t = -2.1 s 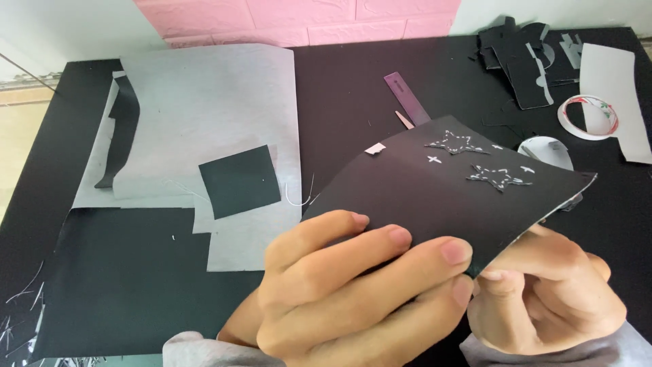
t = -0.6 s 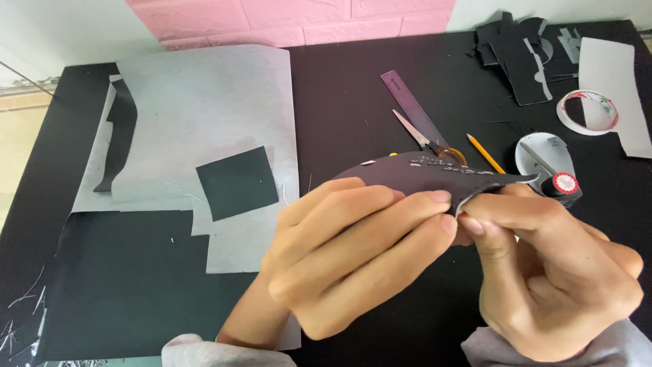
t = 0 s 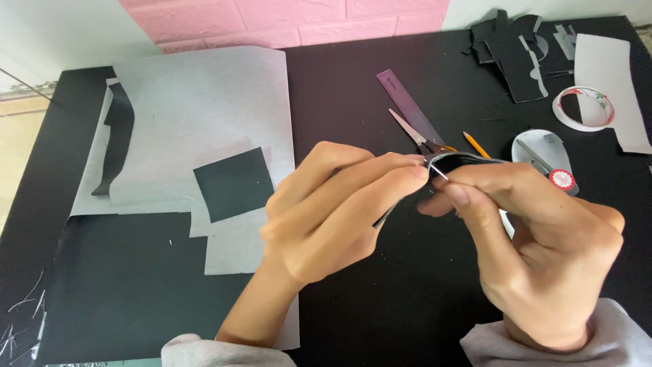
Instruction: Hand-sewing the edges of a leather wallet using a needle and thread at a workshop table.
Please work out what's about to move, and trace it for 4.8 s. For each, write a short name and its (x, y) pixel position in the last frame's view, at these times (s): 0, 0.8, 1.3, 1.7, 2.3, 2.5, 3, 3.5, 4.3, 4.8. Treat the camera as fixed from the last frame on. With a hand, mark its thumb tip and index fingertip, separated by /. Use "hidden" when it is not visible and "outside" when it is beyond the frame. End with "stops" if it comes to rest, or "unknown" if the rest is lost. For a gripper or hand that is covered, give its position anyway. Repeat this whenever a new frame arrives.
black leather wallet with stitched stars: (443, 161) (452, 198) (453, 216) (455, 210) (449, 223) (450, 218) (442, 231) (443, 206) (413, 219) (417, 218)
sewing needle with black thread: (439, 172) (440, 207) (446, 212) (444, 172) (541, 59) (568, 28) hidden hidden (482, 264) (481, 276)
left hand: (390, 165)/(413, 170) (424, 172)/(431, 190) (431, 191)/(432, 200) (425, 180)/(429, 185) (429, 185)/(430, 184) (426, 181)/(425, 174) (424, 191)/(426, 181) (428, 199)/(428, 190) (434, 254)/(435, 286) (434, 254)/(444, 288)
right hand: (460, 174)/(445, 196) (444, 175)/(441, 184) (448, 170)/(444, 189) (442, 164)/(438, 182) (500, 69)/(486, 81) (554, 54)/(571, 40) outside (615, 91)/(620, 85) (545, 240)/(495, 250) (546, 258)/(496, 259)

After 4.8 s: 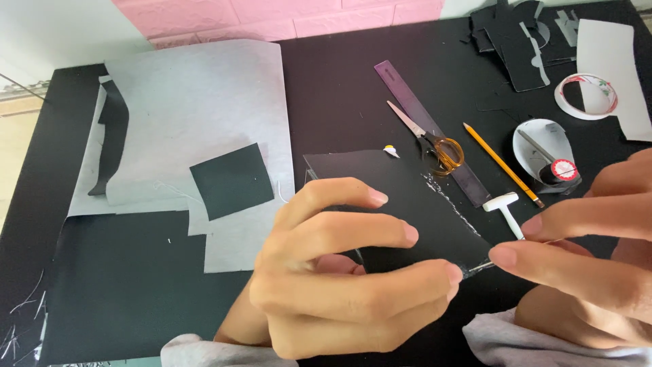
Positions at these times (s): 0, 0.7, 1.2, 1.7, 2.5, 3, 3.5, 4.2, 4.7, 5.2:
black leather wallet with stitched stars: (413, 209) (461, 276) (468, 260) (465, 272) (457, 264) (459, 246) (416, 173) (411, 172) (363, 130) (398, 177)
sewing needle with black thread: (481, 267) (469, 242) (448, 205) (443, 212) (439, 197) (437, 189) (420, 144) (407, 128) (417, 146) (428, 165)
left hand: (431, 246)/(442, 280) (433, 234)/(443, 236) (425, 207)/(415, 202) (424, 209)/(417, 202) (417, 203)/(406, 191) (425, 190)/(412, 179) (403, 139)/(401, 137) (401, 126)/(396, 121) (351, 103)/(353, 102) (388, 140)/(379, 126)
right hand: (547, 247)/(496, 249) (528, 212)/(479, 214) (449, 176)/(445, 189) (439, 185)/(438, 206) (440, 190)/(440, 195) (431, 162)/(433, 177) (503, 143)/(500, 115) (416, 115)/(411, 124) outside (504, 142)/(497, 148)

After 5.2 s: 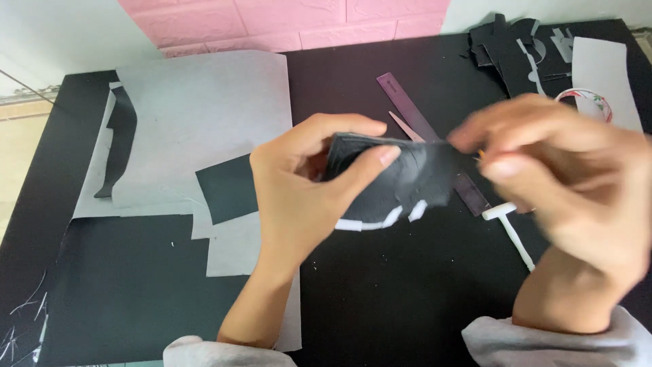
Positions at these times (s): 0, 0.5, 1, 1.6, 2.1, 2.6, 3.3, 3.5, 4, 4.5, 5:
black leather wallet with stitched stars: (399, 181) (396, 222) (412, 223) (414, 216) (388, 167) (410, 175) (410, 174) (410, 146) (401, 183) (409, 206) (416, 199)
sewing needle with black thread: (427, 171) (438, 192) (466, 203) (456, 210) hidden hidden hidden hidden hidden (432, 177) (436, 178)
left hand: (390, 147)/(382, 134) (407, 192)/(386, 166) (410, 204)/(401, 184) (422, 216)/(418, 199) (408, 234)/(403, 265) (438, 268)/(453, 275) (405, 293)/(448, 302) (408, 209)/(415, 207) (381, 150)/(380, 143) (401, 172)/(398, 165) (410, 176)/(409, 176)
right hand: (500, 152)/(493, 158) (456, 194)/(471, 233) (486, 210)/(497, 243) (472, 211)/(491, 248) (447, 206)/(446, 198) (488, 217)/(478, 228) (499, 222)/(497, 225) (453, 215)/(467, 210) (470, 146)/(459, 134) (452, 181)/(453, 202) (455, 182)/(452, 192)

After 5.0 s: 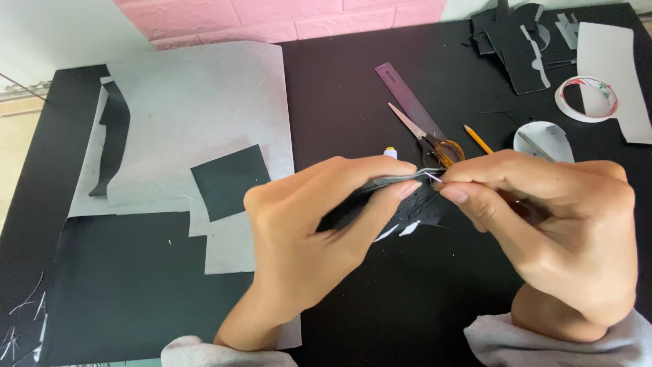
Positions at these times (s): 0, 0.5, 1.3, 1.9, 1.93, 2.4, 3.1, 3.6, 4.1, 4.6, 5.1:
black leather wallet with stitched stars: (413, 202) (418, 141) (410, 198) (413, 214) (413, 214) (427, 223) (408, 219) (380, 193) (392, 205) (382, 187) (387, 183)
sewing needle with black thread: (434, 177) (437, 169) hidden hidden hidden hidden hidden hidden hidden hidden (447, 218)
left hand: (405, 177)/(405, 178) (417, 183)/(420, 179) (442, 295)/(457, 288) (437, 325)/(454, 291) (439, 322)/(456, 292) (359, 307)/(382, 310) (387, 303)/(409, 293) (375, 286)/(425, 261) (394, 289)/(430, 272) (397, 250)/(419, 243) (416, 236)/(413, 244)
right hand: (454, 182)/(451, 192) (452, 175)/(444, 179) (481, 241)/(478, 249) (472, 252)/(493, 307) (454, 255)/(495, 312) (455, 292)/(501, 323) (513, 250)/(494, 281) (464, 226)/(462, 226) (476, 229)/(473, 245) (468, 207)/(459, 219) (467, 203)/(457, 226)

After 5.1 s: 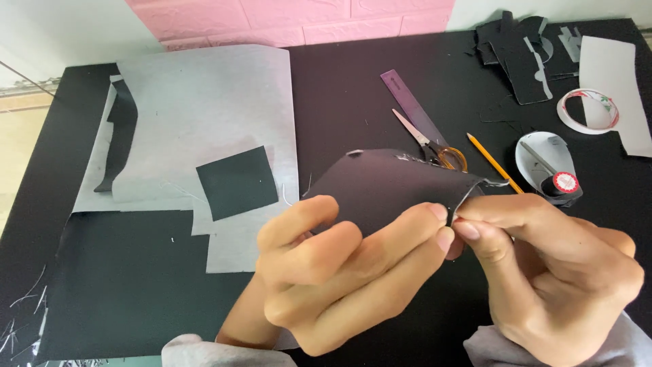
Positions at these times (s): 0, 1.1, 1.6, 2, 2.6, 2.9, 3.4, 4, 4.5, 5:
black leather wallet with stitched stars: (397, 186) (432, 208) (429, 201) (423, 231) (429, 214) (422, 212) (429, 300) (403, 306) (371, 234) (381, 190)
sewing needle with black thread: (453, 221) (433, 187) (432, 138) (432, 95) hidden hidden hidden hidden hidden hidden
left hand: (427, 235)/(423, 244) (420, 173)/(426, 178) (416, 170)/(416, 170) (416, 206)/(416, 201) (396, 160)/(395, 151) (404, 168)/(403, 160) (387, 239)/(385, 226) (378, 234)/(383, 226) (380, 161)/(409, 151) (381, 173)/(392, 151)
right hand: (474, 207)/(463, 229) (437, 167)/(433, 174) (430, 165)/(426, 172) (429, 125)/(417, 138) (614, 38)/(623, 40) outside (442, 184)/(446, 196) (425, 237)/(425, 241) (455, 208)/(449, 213) (445, 178)/(439, 179)

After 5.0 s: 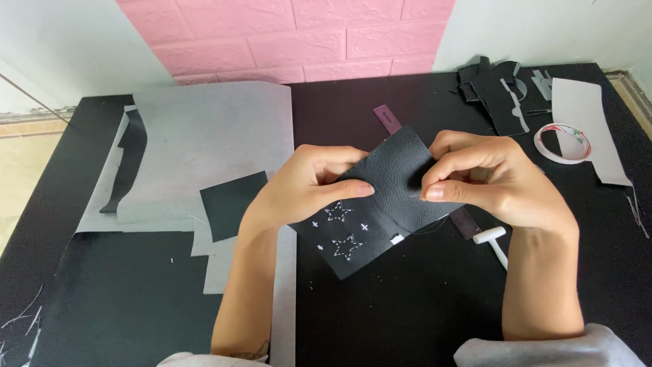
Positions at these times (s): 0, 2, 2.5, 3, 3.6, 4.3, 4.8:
black leather wallet with stitched stars: (372, 204) (394, 152) (389, 175) (368, 197) (369, 197) (369, 184) (324, 166)
left hand: (371, 188)/(381, 170) (318, 163)/(343, 188) (352, 174)/(357, 182) (359, 167)/(350, 152) (366, 173)/(359, 164) (358, 169)/(347, 144) (302, 130)/(317, 133)

